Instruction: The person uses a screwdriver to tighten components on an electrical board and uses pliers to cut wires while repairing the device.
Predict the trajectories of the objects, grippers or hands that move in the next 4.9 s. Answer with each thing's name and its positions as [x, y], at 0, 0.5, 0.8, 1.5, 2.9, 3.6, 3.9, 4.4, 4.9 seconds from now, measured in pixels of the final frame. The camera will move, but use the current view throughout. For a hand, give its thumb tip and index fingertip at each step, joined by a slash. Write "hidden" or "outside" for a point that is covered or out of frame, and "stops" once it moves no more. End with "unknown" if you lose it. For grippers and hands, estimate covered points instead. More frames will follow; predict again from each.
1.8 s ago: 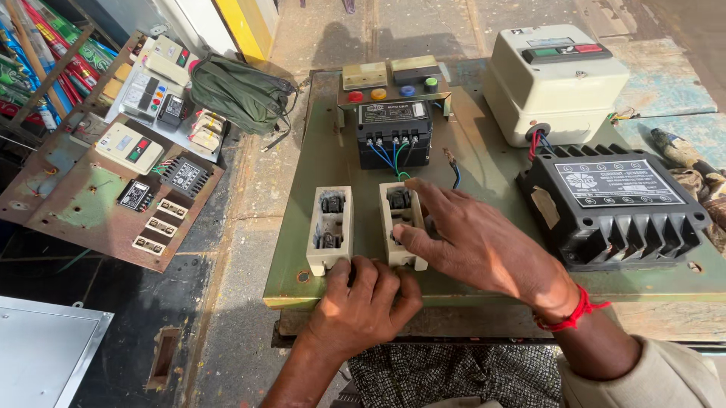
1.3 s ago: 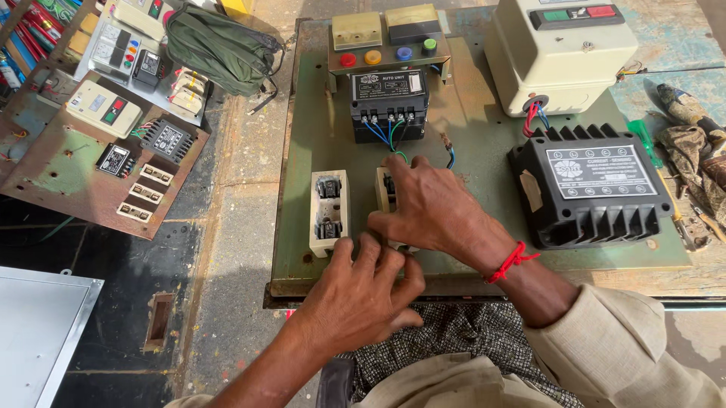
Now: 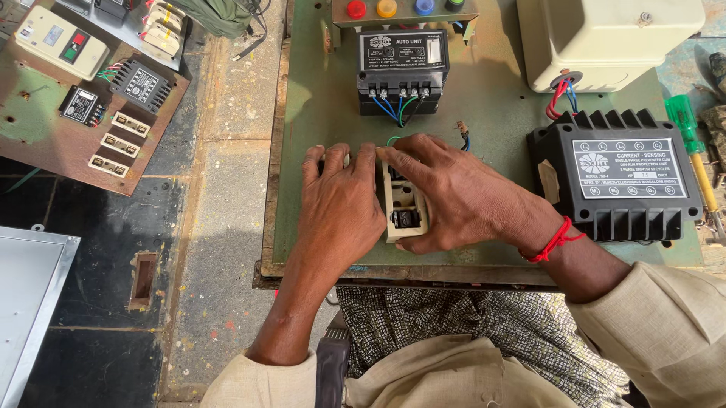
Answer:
cream ceramic fuse holder: [404, 198] [402, 199] [401, 206] [432, 185] [470, 173] [544, 166] [536, 165] [553, 149] outside
left hand: [373, 191]/[369, 147] [369, 189]/[370, 135] [371, 190]/[369, 134] [405, 191]/[396, 147] [483, 185]/[469, 146] [519, 219]/[553, 126] [542, 205]/[534, 118] [559, 184]/[516, 120] outside
right hand: [406, 243]/[385, 146] [407, 247]/[383, 152] [407, 246]/[382, 152] [425, 239]/[429, 126] [557, 162]/[520, 118] [531, 150]/[495, 133] [540, 149]/[512, 127] [534, 138]/[506, 125] outside

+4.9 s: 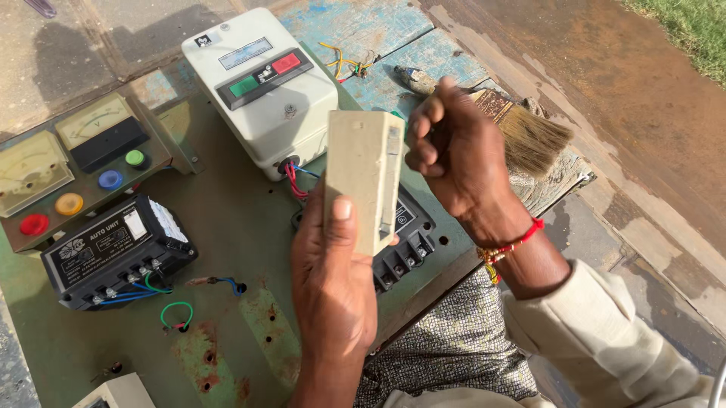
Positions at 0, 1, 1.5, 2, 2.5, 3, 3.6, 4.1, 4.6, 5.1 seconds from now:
cream ceramic fuse holder: [365, 179] [416, 133] [477, 135] [566, 162] [675, 253] hidden hidden hidden hidden hidden
left hand: [333, 202]/[352, 161] [403, 142]/[401, 121] [464, 160]/[455, 122] [548, 165]/[566, 155] [661, 254]/[662, 251] [590, 276]/[573, 269] [597, 268]/[585, 266] [631, 256]/[613, 240] [626, 281]/[616, 239] [310, 347]/[288, 315]
right hand: [451, 101]/[435, 129] [465, 131]/[462, 125] [475, 194]/[486, 118] [550, 207]/[594, 166] [663, 265]/[694, 238] [561, 303]/[577, 292] [523, 295]/[533, 296] [604, 254]/[595, 255] [603, 241]/[598, 231] [396, 285]/[396, 228]

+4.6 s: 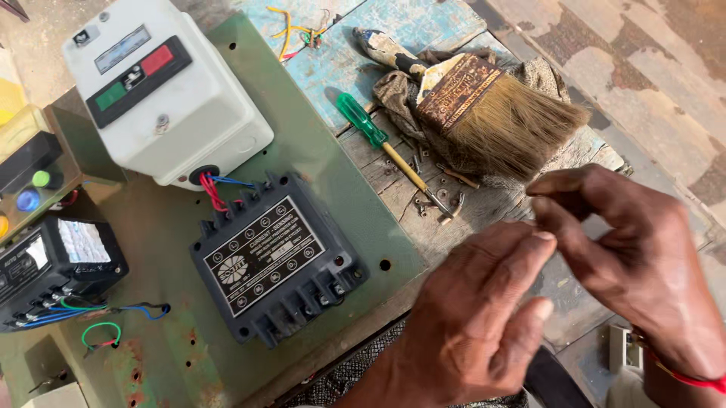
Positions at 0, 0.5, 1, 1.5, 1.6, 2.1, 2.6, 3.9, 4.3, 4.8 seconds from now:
green-handled screwdriver with yellow shaft: [385, 146] [385, 146] [385, 146] [385, 146] [385, 146] [385, 146] hidden hidden outside outside
left hand: [542, 303]/[536, 242] [185, 389]/[148, 364] outside/[111, 403] outside/[147, 374] outside/[146, 379] outside outside outside outside outside
right hand: [551, 213]/[549, 196] [260, 322]/[248, 253] [226, 348]/[194, 261] [273, 306]/[217, 226] [271, 302]/[214, 236] [267, 295]/[217, 244] [309, 269]/[298, 203] outside outside outside

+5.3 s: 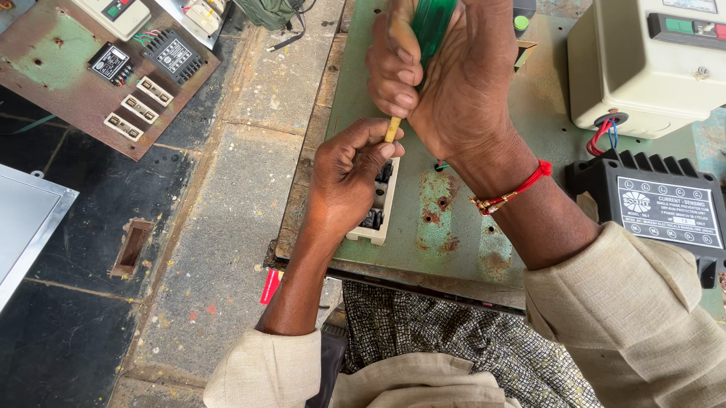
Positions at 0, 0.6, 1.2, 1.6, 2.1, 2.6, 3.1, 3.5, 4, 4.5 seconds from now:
green-handled screwdriver with yellow shaft: [417, 62] [411, 87] [423, 48] [427, 46] [415, 54] [405, 76] [409, 75] [407, 75] [413, 70] [415, 47]
left hand: [395, 147]/[400, 134] [399, 143]/[403, 136] [404, 143]/[404, 139] [402, 142]/[407, 142] [403, 132]/[411, 126] [400, 127]/[407, 118] [415, 128]/[416, 132] [407, 136]/[406, 128] [410, 140]/[409, 137] [399, 142]/[402, 131]
right hand: outside/[418, 77] outside/[414, 62] outside/[418, 60] outside/[413, 53] outside/[407, 57] outside/[395, 67] outside/[396, 54] outside/[398, 60] outside/[404, 51] outside/[398, 48]

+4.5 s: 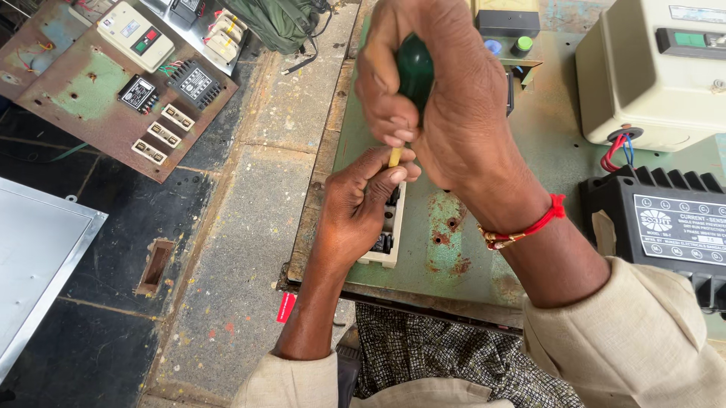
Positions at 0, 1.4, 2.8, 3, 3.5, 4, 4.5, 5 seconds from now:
green-handled screwdriver with yellow shaft: [411, 100] [409, 130] [400, 143] [412, 118] [415, 108] [399, 137] [394, 134] [408, 132]
right hand: outside/[398, 89] [437, 3]/[401, 93] [433, 16]/[391, 108] [430, 23]/[404, 111] [449, 6]/[408, 115] [425, 5]/[391, 106] [431, 35]/[384, 123] [443, 16]/[402, 105]

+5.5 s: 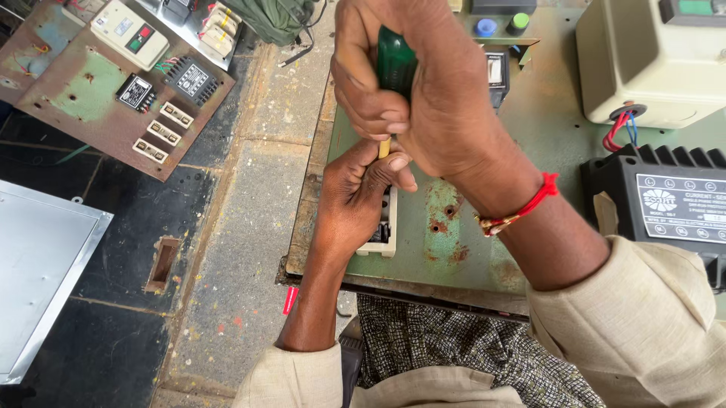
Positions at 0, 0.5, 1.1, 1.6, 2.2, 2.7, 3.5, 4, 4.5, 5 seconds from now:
green-handled screwdriver with yellow shaft: [392, 91] [394, 115] [406, 120] [477, 77] [462, 166] [484, 146] [484, 161] [435, 186] [529, 192] [473, 117]
left hand: [403, 152]/[411, 154] [406, 149]/[412, 156] [413, 155]/[417, 159] [381, 148]/[394, 148] [378, 160]/[396, 146] [380, 166]/[398, 140] [378, 162]/[385, 136] [385, 163]/[394, 129] [380, 153]/[389, 137] [388, 165]/[400, 152]
right hand: outside/[392, 87] outside/[383, 79] outside/[412, 75] outside/[528, 52] [524, 125]/[478, 173] [599, 76]/[547, 144] [615, 107]/[551, 169] [388, 247]/[416, 247] [695, 166]/[617, 222] [645, 25]/[547, 85]

